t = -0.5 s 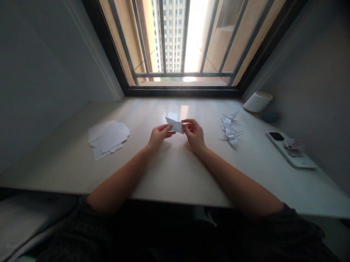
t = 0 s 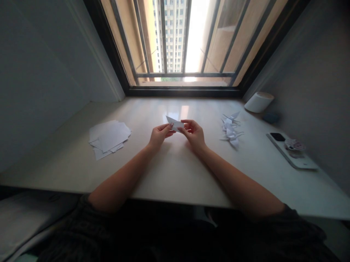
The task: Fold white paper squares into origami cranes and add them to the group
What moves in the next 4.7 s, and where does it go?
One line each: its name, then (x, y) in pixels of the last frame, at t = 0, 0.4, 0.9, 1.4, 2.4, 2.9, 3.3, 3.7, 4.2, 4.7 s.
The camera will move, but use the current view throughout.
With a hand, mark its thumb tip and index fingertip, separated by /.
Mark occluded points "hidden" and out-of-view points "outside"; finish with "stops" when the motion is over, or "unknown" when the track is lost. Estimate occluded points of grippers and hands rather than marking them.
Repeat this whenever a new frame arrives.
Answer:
left hand: (174, 124)/(175, 126) (173, 124)/(174, 126) (170, 122)/(172, 123) (175, 125)/(170, 116) (176, 127)/(177, 122) (180, 131)/(182, 128) (179, 131)/(179, 127) (175, 128)/(176, 125) stops
right hand: (179, 128)/(181, 123) (175, 133)/(178, 124) (179, 129)/(177, 128) (177, 130)/(177, 131) (182, 127)/(183, 127) (181, 130)/(178, 126) (181, 129)/(178, 124) stops

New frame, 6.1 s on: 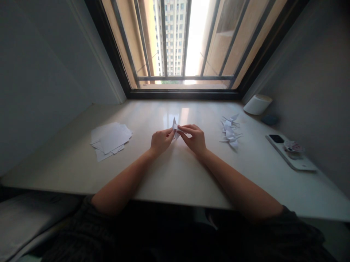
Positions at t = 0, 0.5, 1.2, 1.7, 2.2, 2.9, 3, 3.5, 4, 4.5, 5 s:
left hand: (176, 131)/(176, 135) (172, 126)/(176, 132) (172, 131)/(172, 121) (172, 131)/(174, 122) (173, 132)/(175, 123) (173, 136)/(179, 125) (176, 137)/(180, 124) (179, 134)/(179, 131) (178, 134)/(179, 130) (179, 133)/(179, 132) (179, 132)/(177, 123)

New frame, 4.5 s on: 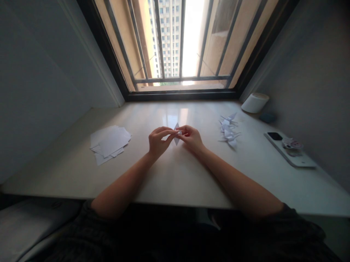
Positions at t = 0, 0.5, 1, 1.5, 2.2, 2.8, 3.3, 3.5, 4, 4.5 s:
left hand: (177, 134)/(177, 133) (177, 133)/(176, 124) (174, 131)/(173, 125) (174, 131)/(174, 126) (176, 133)/(174, 123) (175, 132)/(173, 125) (176, 133)/(173, 125) (175, 132)/(174, 129) (174, 131)/(172, 130) (176, 132)/(173, 126)

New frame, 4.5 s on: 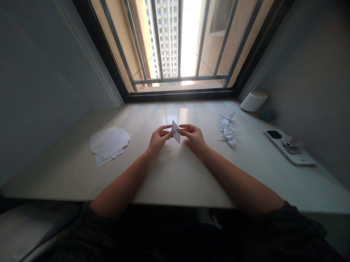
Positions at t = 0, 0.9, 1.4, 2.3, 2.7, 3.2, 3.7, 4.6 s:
left hand: (175, 132)/(173, 126) (175, 132)/(175, 132) (175, 132)/(175, 133) (176, 132)/(176, 133) (173, 129)/(175, 132) (169, 127)/(174, 130) (167, 124)/(172, 128) (174, 131)/(174, 130)
right hand: (179, 131)/(179, 127) (176, 132)/(174, 129) (177, 132)/(176, 133) (174, 135)/(181, 143) (173, 136)/(179, 143) (173, 136)/(177, 143) (173, 136)/(179, 144) (174, 133)/(178, 140)

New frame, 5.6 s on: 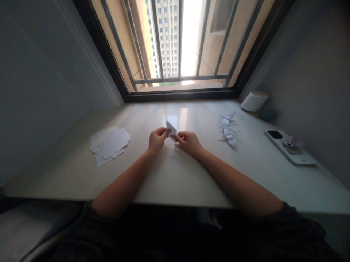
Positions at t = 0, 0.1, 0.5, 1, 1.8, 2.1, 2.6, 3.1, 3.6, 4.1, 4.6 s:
left hand: (172, 129)/(171, 133) (171, 129)/(171, 132) (170, 127)/(170, 131) (171, 128)/(171, 131) (167, 125)/(167, 128) (167, 125)/(167, 128) (172, 128)/(172, 130) (177, 133)/(172, 122) (175, 131)/(171, 123) (176, 132)/(174, 126) (176, 133)/(174, 127)
right hand: (173, 136)/(178, 144) (173, 137)/(178, 144) (173, 137)/(176, 143) (170, 137)/(173, 143) (169, 137)/(170, 142) (169, 138)/(172, 144) (178, 129)/(178, 130) (178, 131)/(177, 129) (177, 131)/(175, 127) stops

